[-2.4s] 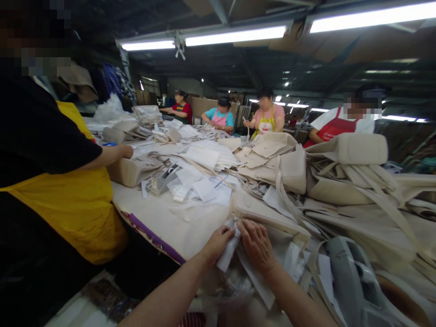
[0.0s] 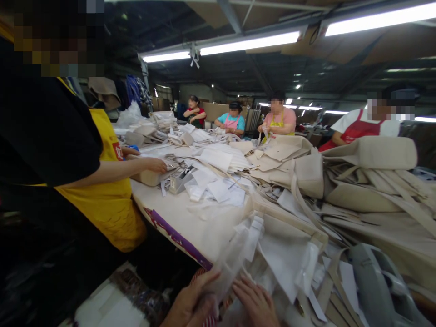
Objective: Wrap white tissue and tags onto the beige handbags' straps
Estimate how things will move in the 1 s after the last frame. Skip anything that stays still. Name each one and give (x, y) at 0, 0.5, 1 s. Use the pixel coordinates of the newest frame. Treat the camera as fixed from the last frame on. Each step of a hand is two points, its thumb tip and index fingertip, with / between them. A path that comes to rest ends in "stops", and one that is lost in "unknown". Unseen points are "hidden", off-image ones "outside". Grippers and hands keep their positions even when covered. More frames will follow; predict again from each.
long beige handbag strap: (226, 271) (241, 287) (245, 283)
left hand: (211, 294)/(215, 271) (229, 315)/(238, 291) (249, 279)/(249, 293)

